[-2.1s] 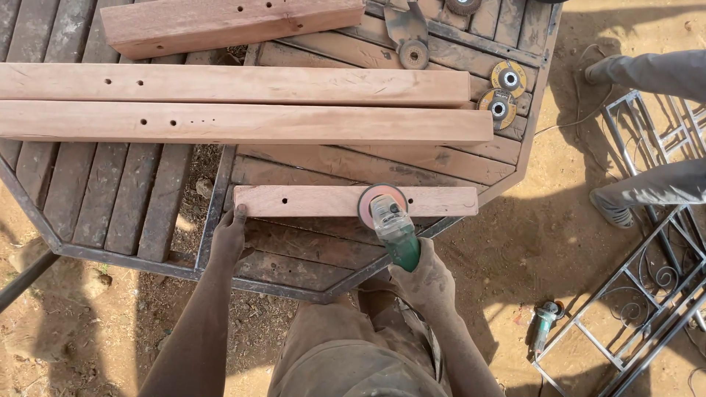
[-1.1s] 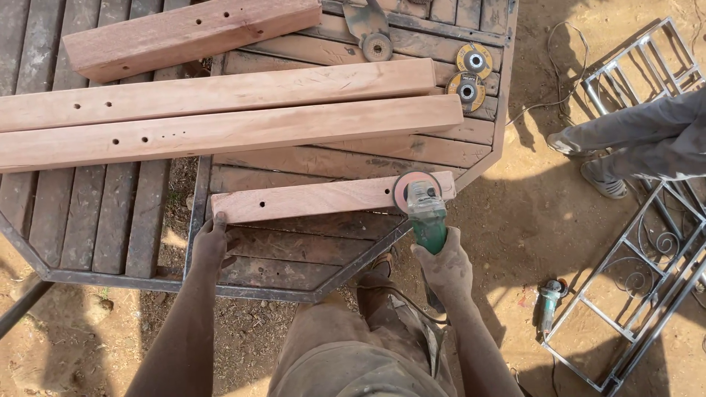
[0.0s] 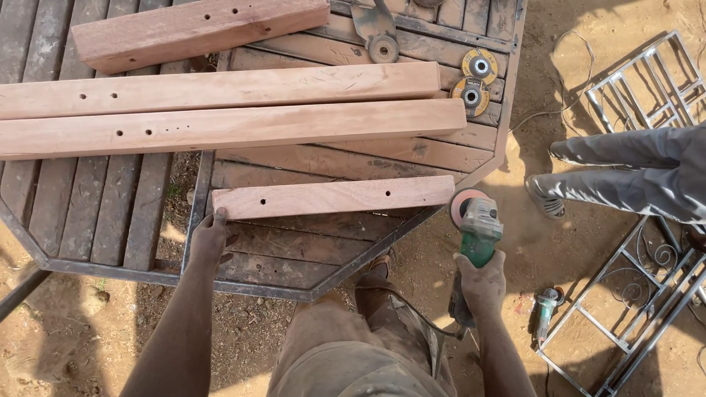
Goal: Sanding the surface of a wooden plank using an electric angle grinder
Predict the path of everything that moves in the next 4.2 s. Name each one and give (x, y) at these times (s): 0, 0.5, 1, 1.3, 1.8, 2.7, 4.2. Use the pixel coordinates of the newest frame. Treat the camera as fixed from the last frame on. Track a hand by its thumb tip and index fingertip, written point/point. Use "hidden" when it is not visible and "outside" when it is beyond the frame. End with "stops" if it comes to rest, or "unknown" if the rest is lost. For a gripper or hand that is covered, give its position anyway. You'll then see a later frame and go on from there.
short wooden plank with drilled holes: (333, 197) (335, 199) (337, 199) (347, 199) (349, 198) (330, 207) (354, 197)
green angle grinder with pink sanding disc: (478, 235) (366, 224) (443, 210) (481, 209) (280, 217) (331, 232) (487, 272)
left hand: (215, 209)/(211, 216) (222, 212)/(218, 218) (223, 214)/(220, 220) (230, 222)/(227, 226) (194, 246)/(238, 226) (171, 241)/(230, 227) (375, 214)/(364, 186)
right hand: (457, 255)/(487, 254) (362, 259)/(386, 236) (426, 236)/(455, 227) (461, 225)/(492, 226) (279, 252)/(304, 223) (324, 267)/(353, 244) (472, 281)/(475, 281)

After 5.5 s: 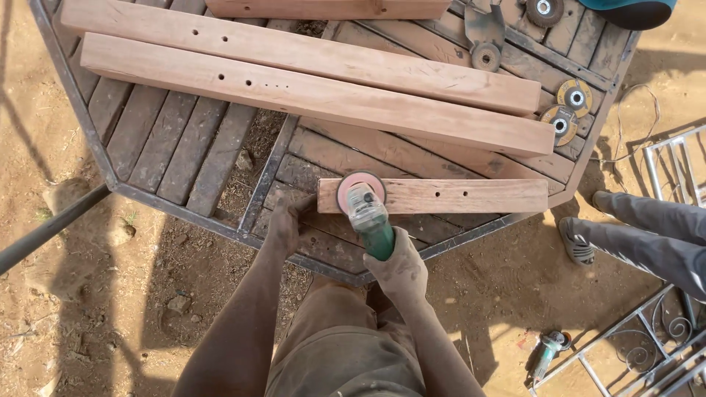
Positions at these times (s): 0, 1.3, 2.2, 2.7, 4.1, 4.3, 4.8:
short wooden plank with drilled holes: (432, 196) (432, 197) (435, 195) (426, 195) (441, 193) (433, 191) (369, 215)
green angle grinder with pink sanding disc: (371, 222) (480, 246) (354, 222) (539, 220) (605, 321) (568, 347) (481, 385)
left hand: (275, 195)/(316, 196) (276, 191)/(319, 197) (281, 190)/(313, 191) (336, 200)/(321, 193) (452, 218)/(451, 167) (449, 214)/(464, 171) (368, 244)/(398, 208)
right hand: (369, 257)/(389, 233) (456, 266)/(487, 267) (350, 254)/(377, 227) (516, 237)/(549, 241) (597, 322)/(582, 319) (567, 348)/(541, 338) (476, 394)/(461, 375)

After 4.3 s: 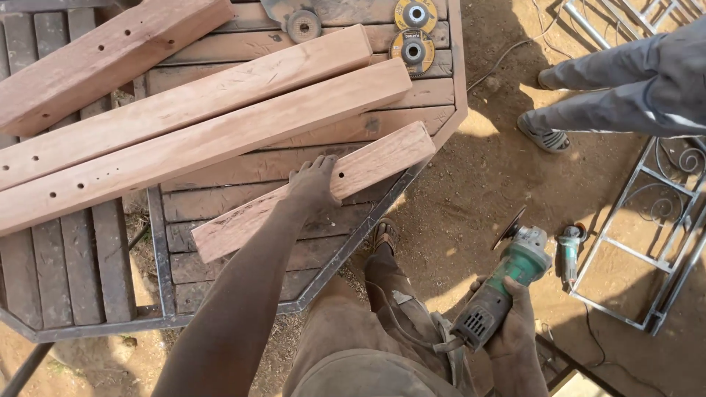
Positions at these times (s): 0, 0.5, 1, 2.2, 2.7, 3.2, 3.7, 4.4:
short wooden plank with drilled holes: (316, 192) (266, 248) (275, 265) stops
green angle grinder with pink sanding disc: (510, 278) (436, 361) (431, 361) (427, 242) (427, 237) (427, 237) (427, 236) (429, 245)
left hand: (341, 205)/(336, 156) (281, 275)/(293, 225) (342, 225)/(332, 241) (334, 219)/(328, 231) (332, 219)/(332, 230) stops
right hand: (507, 280)/(484, 280) (430, 375)/(418, 359) (424, 379)/(424, 352) (421, 270)/(430, 244) (425, 265)/(429, 235) (425, 264)/(428, 233) (426, 264)/(431, 235) (431, 271)/(436, 247)

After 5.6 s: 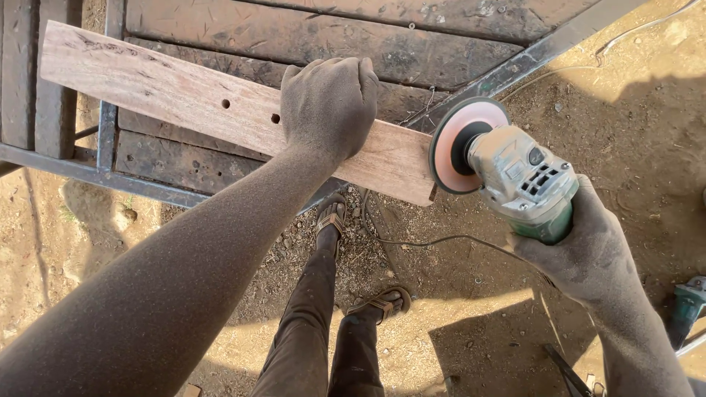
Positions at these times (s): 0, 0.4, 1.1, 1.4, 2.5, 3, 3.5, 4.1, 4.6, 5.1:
short wooden plank with drilled holes: (238, 112) (238, 112) (240, 109) (242, 109) (239, 109) (235, 107) (250, 112) (265, 85) (259, 86) (254, 87)
green angle grinder with pink sanding disc: (527, 190) (523, 201) (514, 251) (513, 228) (517, 228) (525, 207) (488, 313) (471, 349) (465, 305) (474, 279)
left hand: (364, 62)/(362, 91) (366, 62)/(362, 89) (366, 61)/(361, 90) (366, 63)/(361, 92) (365, 63)/(360, 91) (364, 59)/(359, 90) (427, 130)/(390, 115) (437, 143)/(410, 149) (387, 53)/(359, 94) (382, 56)/(359, 96)
right hand: (513, 240)/(546, 197) (515, 249)/(540, 201) (503, 299)/(516, 241) (501, 281)/(511, 218) (512, 282)/(517, 215) (514, 253)/(521, 206) (471, 348)/(484, 303) (449, 371)/(472, 322) (441, 348)/(463, 285) (456, 325)/(475, 262)

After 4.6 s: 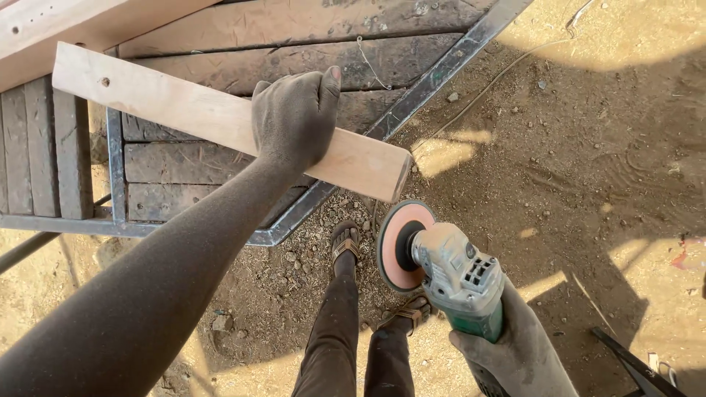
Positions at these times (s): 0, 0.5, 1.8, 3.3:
green angle grinder with pink sanding disc: (466, 287) (467, 259) (475, 252) (487, 217)
right hand: (449, 333)/(462, 269) (458, 307)/(466, 243) (466, 299)/(476, 241) (474, 257)/(484, 221)

